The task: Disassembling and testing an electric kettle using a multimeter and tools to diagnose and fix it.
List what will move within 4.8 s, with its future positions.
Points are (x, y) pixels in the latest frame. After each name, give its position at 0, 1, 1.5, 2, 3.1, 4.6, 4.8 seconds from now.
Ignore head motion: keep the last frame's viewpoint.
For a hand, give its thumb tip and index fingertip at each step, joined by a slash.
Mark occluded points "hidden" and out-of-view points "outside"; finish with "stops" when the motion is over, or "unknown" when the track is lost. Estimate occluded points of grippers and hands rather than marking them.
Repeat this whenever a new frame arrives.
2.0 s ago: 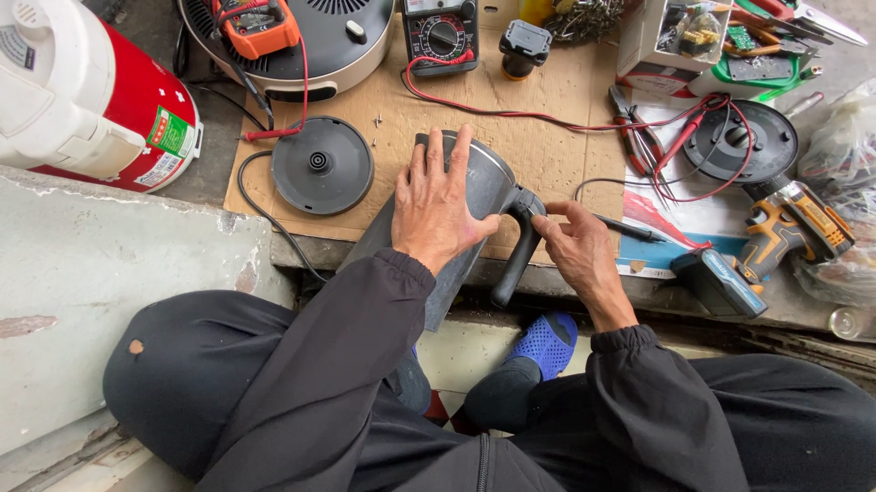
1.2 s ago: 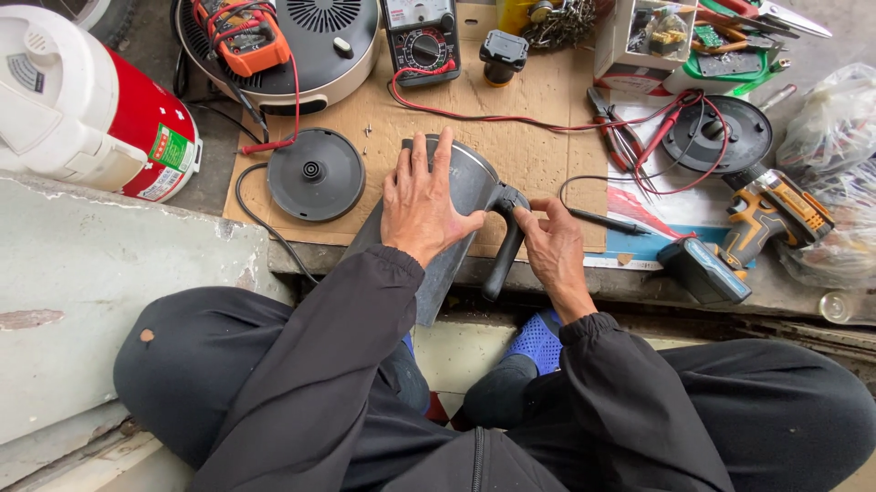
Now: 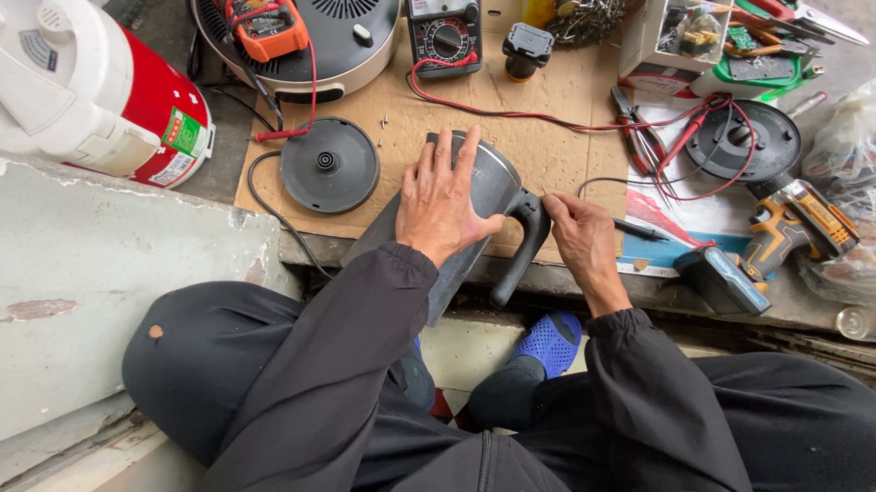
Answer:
right hand: (550, 197)/(542, 192) (548, 206)/(540, 197) (538, 220)/(537, 200) (537, 224)/(539, 200) (531, 224)/(533, 202) (532, 215)/(540, 218) (532, 211)/(540, 213)

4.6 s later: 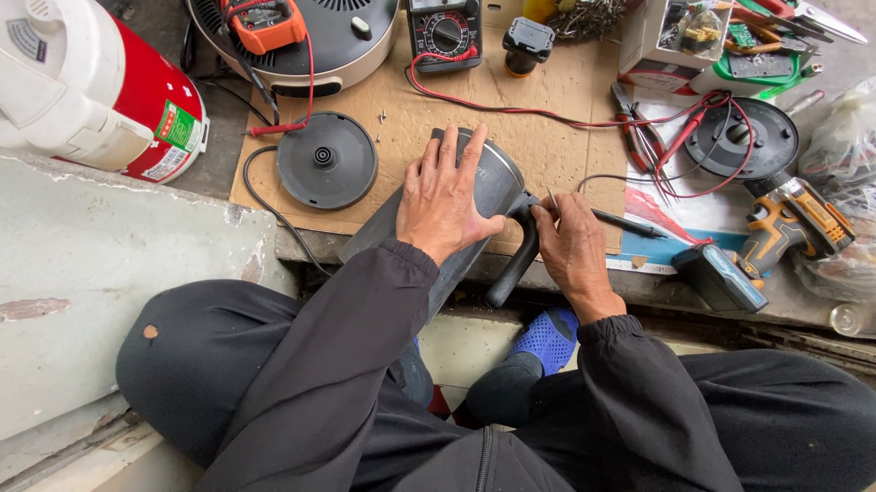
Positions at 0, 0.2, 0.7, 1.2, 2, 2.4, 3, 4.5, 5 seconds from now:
dark grey electric kettle: (445, 219) (444, 217) (444, 218) (445, 218) (443, 218) (443, 218) (443, 218) (487, 272) (509, 144)
thin metal pick with loop handle: (553, 206) (559, 201) (542, 204) (545, 206) (570, 199) (540, 204) (581, 188) (574, 192) (581, 179)
left hand: (495, 221)/(478, 125) (496, 221)/(479, 124) (494, 220)/(475, 123) (493, 219)/(476, 122) (493, 221)/(475, 123) (495, 221)/(476, 126) (494, 222)/(479, 124) (516, 190)/(480, 226) (521, 221)/(489, 199)
right hand: (534, 210)/(542, 212) (534, 206)/(542, 207) (528, 209)/(536, 201) (531, 199)/(541, 201) (547, 198)/(547, 194) (528, 207)/(536, 195) (554, 186)/(549, 190) (551, 184)/(538, 194) (542, 173)/(532, 182)

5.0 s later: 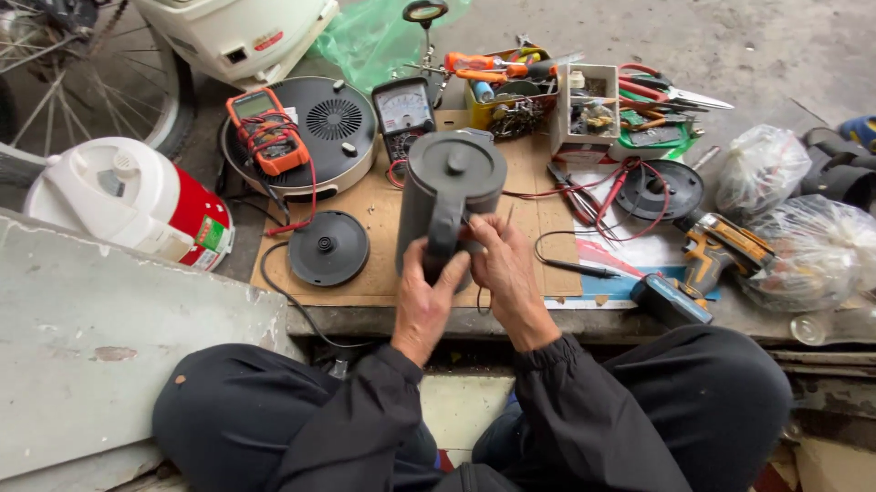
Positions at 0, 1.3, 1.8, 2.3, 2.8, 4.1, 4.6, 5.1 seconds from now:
dark grey electric kettle: (450, 205) (439, 219) (438, 216) (434, 226) (422, 227) (410, 227) (398, 232) (401, 234)
thin metal pick with loop handle: (506, 223) (505, 271) (529, 275) (475, 335) (476, 341) (431, 323) (465, 282) (469, 278)
left hand: (466, 257)/(445, 247) (472, 303)/(442, 292) (471, 301)/(444, 290) (472, 305)/(450, 298) (426, 292)/(438, 294) (449, 342)/(447, 320) (526, 377)/(485, 309) (454, 332)/(417, 297)
right hand: (478, 222)/(473, 230) (471, 281)/(469, 286) (499, 285)/(496, 289) (459, 307)/(458, 322) (472, 285)/(474, 295) (436, 242)/(465, 203) (447, 302)/(458, 305) (458, 295)/(462, 310)

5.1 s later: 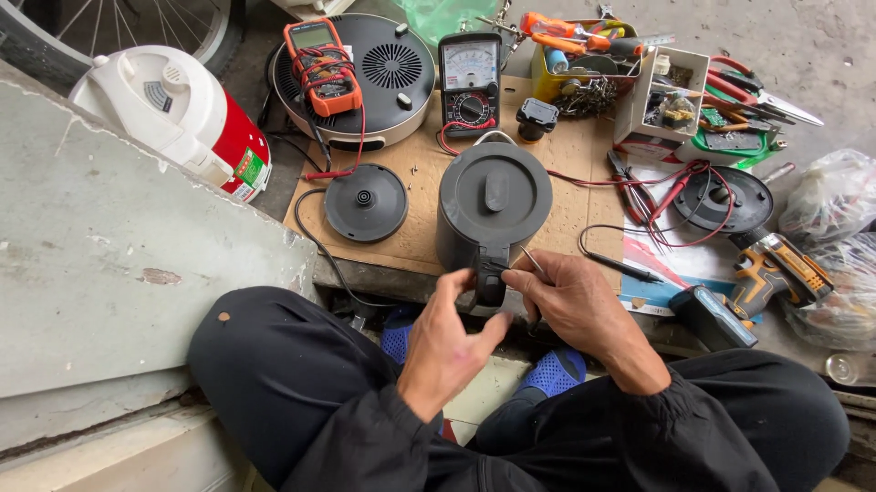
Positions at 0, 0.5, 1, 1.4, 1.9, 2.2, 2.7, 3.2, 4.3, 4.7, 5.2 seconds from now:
dark grey electric kettle: (493, 210) (490, 203) (451, 191) (494, 210) (503, 202) stops
thin metal pick with loop handle: (538, 268) (591, 288) (688, 309) (638, 298) stops
small thin dark strip of debris: hidden (528, 273) (568, 242) (599, 218) (639, 159) (644, 154) hidden hidden hidden hidden hidden
left hand: (503, 320)/(466, 276) (513, 288)/(474, 259) (462, 258)/(441, 251) (540, 296)/(500, 271) (563, 271)/(514, 252) (515, 296)/(505, 278) (558, 340)/(552, 335) (646, 326)/(656, 318) (663, 289)/(668, 263) (640, 221)/(642, 218) (659, 298)/(663, 286)
right hand: (513, 282)/(514, 298) (554, 292)/(551, 304) (647, 300)/(643, 308) (626, 213)/(614, 214) (645, 162)/(628, 146) (668, 160)/(650, 164) (803, 83)/(772, 175) (732, 252)/(721, 240) (666, 258)/(676, 226) (664, 264)/(653, 223) (698, 239)/(682, 216)

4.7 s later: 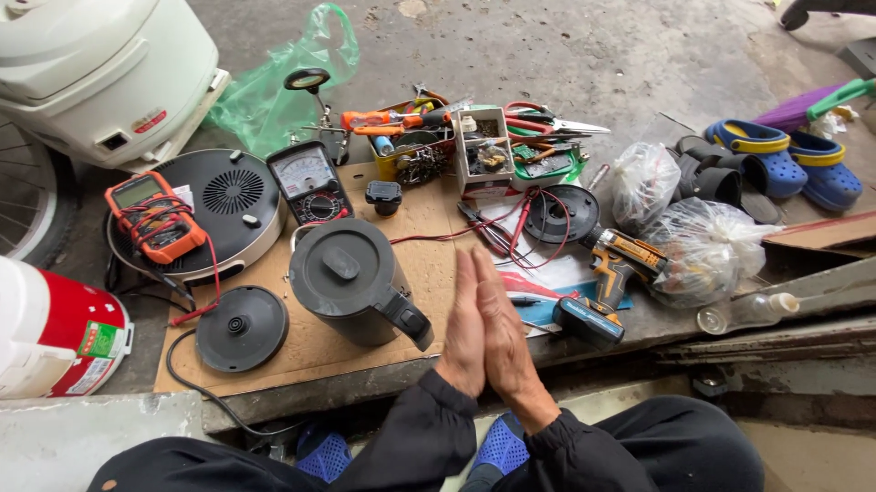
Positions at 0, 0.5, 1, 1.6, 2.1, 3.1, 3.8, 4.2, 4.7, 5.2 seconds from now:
dark grey electric kettle: (349, 283) (349, 283) (349, 283) (349, 283) (345, 270) (339, 281) (332, 297) (327, 287) (321, 295) (313, 300)
left hand: (454, 256)/(475, 246) (493, 314)/(508, 298) (484, 294)/(485, 283) (416, 375)/(405, 360) (435, 320)/(419, 309) (391, 343)/(365, 347) (391, 350)/(375, 339) (380, 347)/(371, 338) (375, 343)/(363, 340) (356, 342)/(356, 348)
right hand: (481, 286)/(471, 251) (512, 252)/(508, 232) (489, 295)/(480, 268) (514, 222)/(513, 256) (483, 191)/(479, 191) (484, 206)/(476, 205) (513, 217)/(511, 225) (527, 245)/(531, 249) (515, 206)/(511, 212) (777, 160)/(823, 147)

